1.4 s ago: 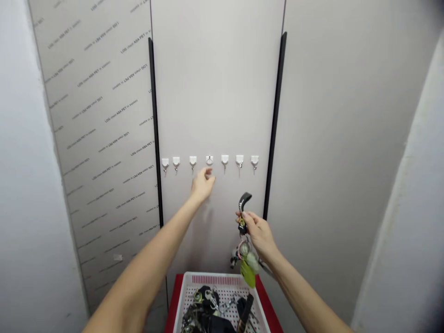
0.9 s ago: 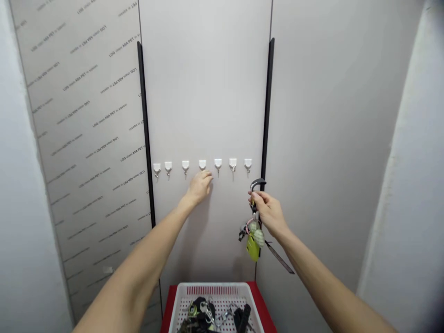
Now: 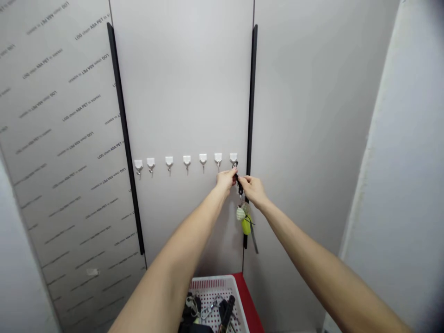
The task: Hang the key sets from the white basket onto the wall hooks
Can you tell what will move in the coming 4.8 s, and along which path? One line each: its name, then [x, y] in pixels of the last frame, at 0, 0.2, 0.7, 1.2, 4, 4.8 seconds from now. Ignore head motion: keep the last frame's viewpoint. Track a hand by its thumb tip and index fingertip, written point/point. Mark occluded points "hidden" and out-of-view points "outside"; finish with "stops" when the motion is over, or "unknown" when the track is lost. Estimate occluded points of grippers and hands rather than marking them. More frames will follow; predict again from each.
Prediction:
key set with green tag and black strap: [242, 203] [240, 203] [237, 204] [232, 204] stops
left hand: [237, 168]/[238, 173] [238, 170]/[238, 176] [221, 209]/[222, 209] [186, 300]/[191, 293] unknown
right hand: [239, 177]/[238, 187] [240, 179]/[239, 189] [238, 186]/[237, 189] [203, 296]/[199, 296] unknown

